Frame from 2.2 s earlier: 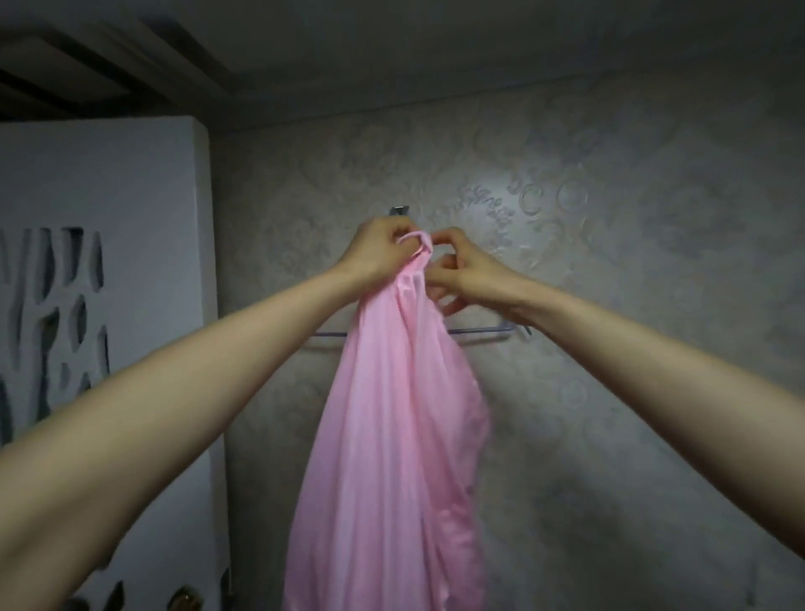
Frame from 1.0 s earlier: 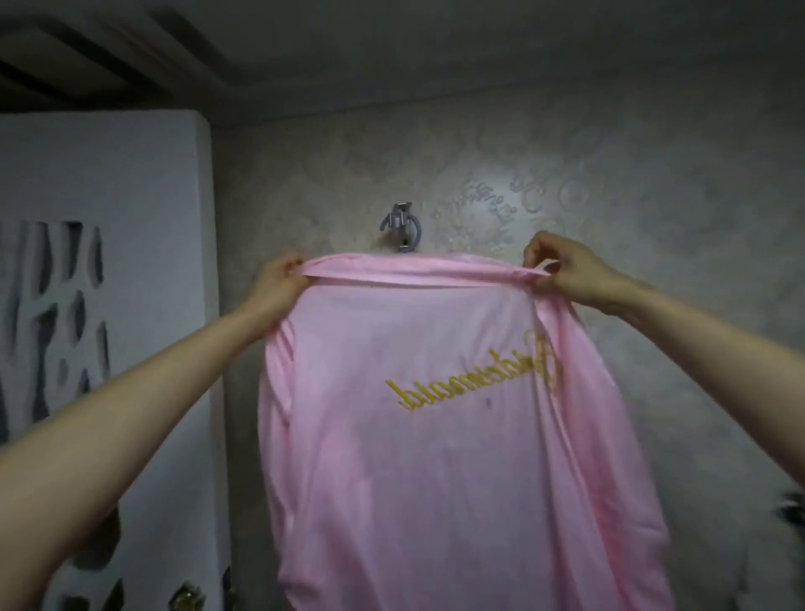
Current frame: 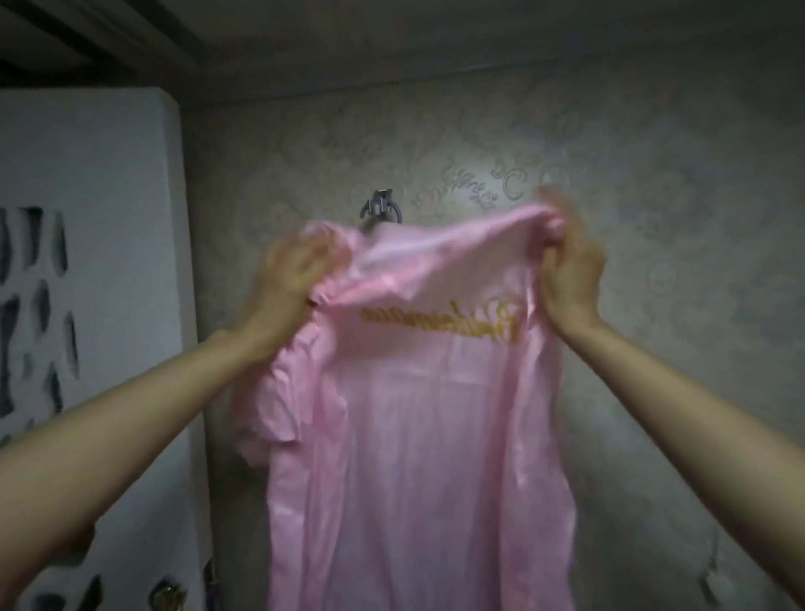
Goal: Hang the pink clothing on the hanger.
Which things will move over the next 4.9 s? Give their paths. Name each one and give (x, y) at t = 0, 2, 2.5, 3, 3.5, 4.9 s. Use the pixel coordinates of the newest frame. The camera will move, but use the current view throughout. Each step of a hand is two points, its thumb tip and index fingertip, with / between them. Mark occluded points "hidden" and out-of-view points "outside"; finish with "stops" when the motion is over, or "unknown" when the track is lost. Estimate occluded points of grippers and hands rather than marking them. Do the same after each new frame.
pink satin robe: (415, 422) (397, 422) (412, 447) (370, 460) (379, 459) (406, 419)
gray-purple clothes hanger: (392, 215) (392, 215) (392, 215) (392, 215) (392, 215) (385, 240)
left hand: (318, 285)/(338, 261) (217, 231)/(229, 200) (226, 295)/(265, 288) (236, 358)/(264, 360) (259, 370)/(276, 349) (264, 311)/(288, 299)
right hand: (535, 254)/(520, 231) (535, 267)/(530, 254) (519, 286)/(501, 275) (501, 338)/(483, 329) (492, 346)/(491, 334) (499, 250)/(507, 269)

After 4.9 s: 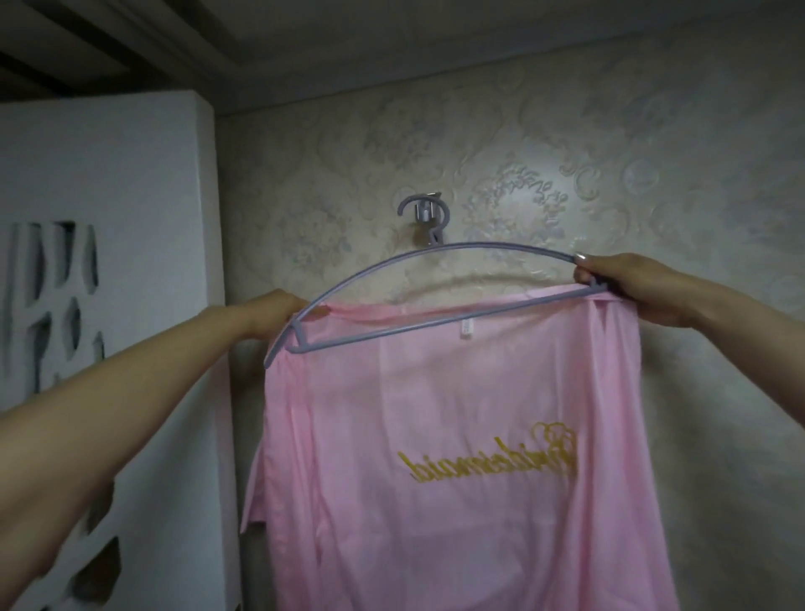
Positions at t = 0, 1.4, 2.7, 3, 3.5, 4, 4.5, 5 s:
pink satin robe: (459, 460) (437, 441) (445, 434) (435, 427) (442, 408) (424, 425) (427, 437) (427, 461)
gray-purple clothes hanger: (436, 248) (429, 269) stops
left hand: (297, 327)/(323, 314) (369, 277)/(356, 251) (333, 285)/(330, 302) (399, 279)/(381, 277) (358, 252)/(356, 253) (351, 283)/(350, 284) (368, 309)/(351, 299) (391, 303)/(382, 339)
right hand: (573, 258)/(585, 282) (547, 313)/(554, 334) (511, 274)/(531, 298) (490, 288)/(514, 285) (496, 250)/(487, 247) (499, 291)/(493, 283) (481, 320)/(489, 298) (461, 299)/(465, 315)

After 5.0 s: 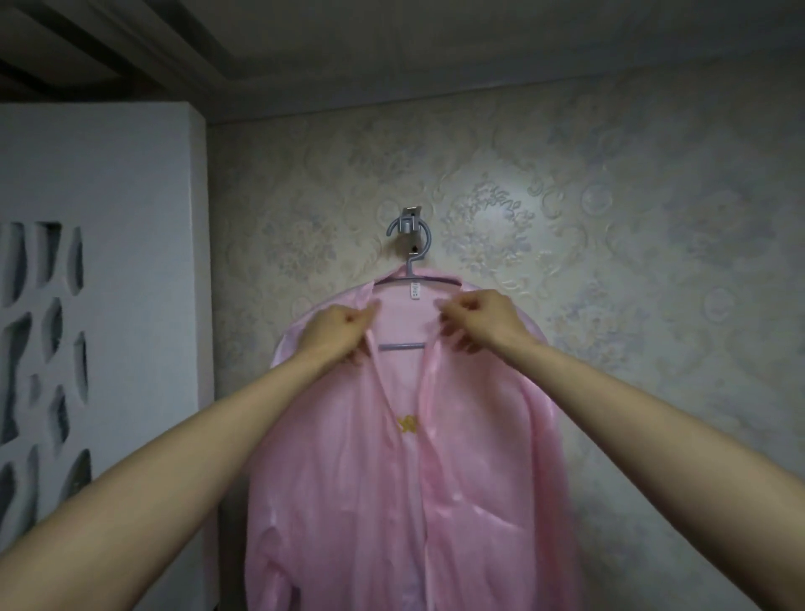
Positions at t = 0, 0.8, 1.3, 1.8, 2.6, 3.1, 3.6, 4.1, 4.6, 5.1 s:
pink satin robe: (409, 454) (410, 486) (414, 494) (428, 520) (424, 477) (415, 461) (418, 446) (423, 427) (422, 428) (418, 455)
left hand: (376, 307)/(368, 341) (291, 358)/(293, 358) (312, 468)/(312, 444) (294, 444)/(298, 453) (313, 350)/(294, 300) (322, 291)/(323, 295) (346, 288)/(345, 289) (379, 277)/(375, 278) (383, 256)/(379, 257) (292, 376)/(288, 365)
right hand: (441, 305)/(444, 319) (522, 342)/(523, 331) (550, 456)/(523, 444) (559, 474)/(523, 467) (505, 339)/(522, 291) (503, 299)/(504, 296) (475, 279)/(479, 282) (448, 261)/(450, 265) (442, 257)/(445, 259) (553, 383)/(559, 360)

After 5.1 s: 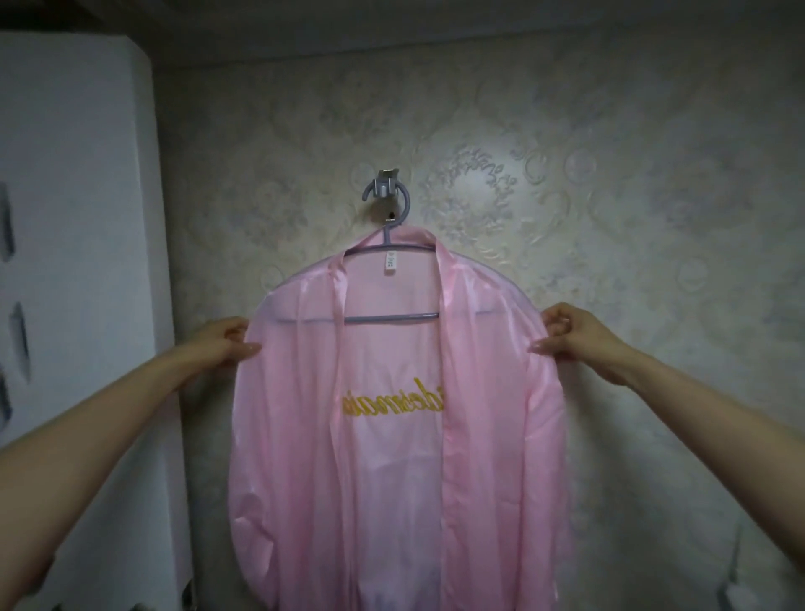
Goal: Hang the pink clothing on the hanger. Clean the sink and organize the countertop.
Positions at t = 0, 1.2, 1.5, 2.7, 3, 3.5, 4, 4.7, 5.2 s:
pink satin robe: (396, 428) (383, 475) (391, 479) (402, 497) (400, 509) (393, 506) (389, 509) (402, 507) (360, 573)
left hand: (263, 351)/(259, 339) (150, 496)/(168, 455) (79, 497)/(66, 478) (79, 594)/(86, 591) (176, 557)/(184, 550) (199, 514)/(206, 542) (72, 535)/(73, 538) outside outside
right hand: (532, 355)/(539, 332) (566, 383)/(572, 399) (589, 456)/(584, 435) (650, 527)/(661, 538) (570, 518)/(573, 530) (530, 497)/(531, 496) (597, 478)/(600, 469) (632, 609)/outside outside

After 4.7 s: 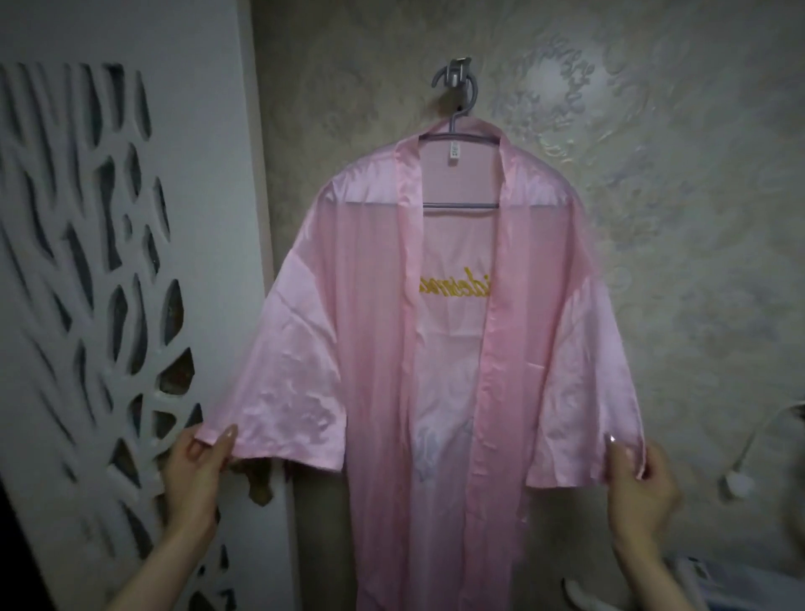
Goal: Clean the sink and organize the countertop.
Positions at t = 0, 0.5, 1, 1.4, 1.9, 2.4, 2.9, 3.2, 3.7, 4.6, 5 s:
pink satin robe: (443, 359) (407, 402) hidden hidden hidden hidden hidden hidden hidden hidden hidden
left hand: (236, 432)/(222, 426) (175, 538)/(169, 536) unknown
right hand: (620, 442)/(619, 462) (279, 500)/(284, 513) outside unknown

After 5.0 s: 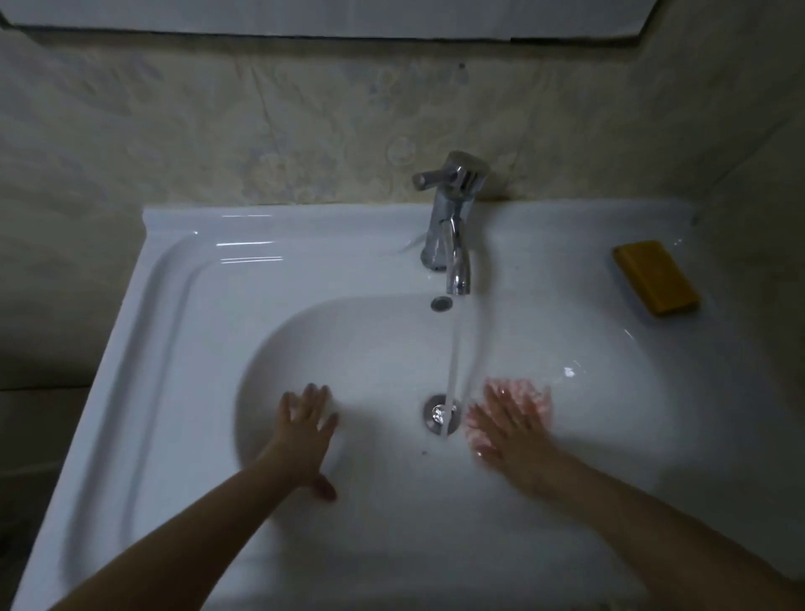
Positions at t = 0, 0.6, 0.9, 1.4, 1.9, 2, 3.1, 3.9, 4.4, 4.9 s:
pink and white striped cloth: (509, 413) (520, 443) (516, 453) (442, 474) (490, 374) (538, 396) (327, 479) (469, 364) (297, 400) (560, 338)
left hand: (332, 491)/(331, 404) (352, 481)/(360, 409) (430, 446)/(429, 435) (400, 409)/(414, 390) (302, 467)/(320, 382) (317, 462)/(324, 393) (312, 494)/(308, 448) (348, 500)/(335, 414) (273, 445)/(241, 373) (271, 503)/(224, 419)
right hand: (479, 434)/(479, 392) (491, 461)/(486, 420) (488, 474)/(485, 438) (413, 498)/(420, 476) (478, 399)/(470, 364) (527, 426)/(519, 397) (301, 518)/(296, 471) (423, 369)/(467, 343) (315, 396)/(291, 366) (558, 346)/(536, 312)

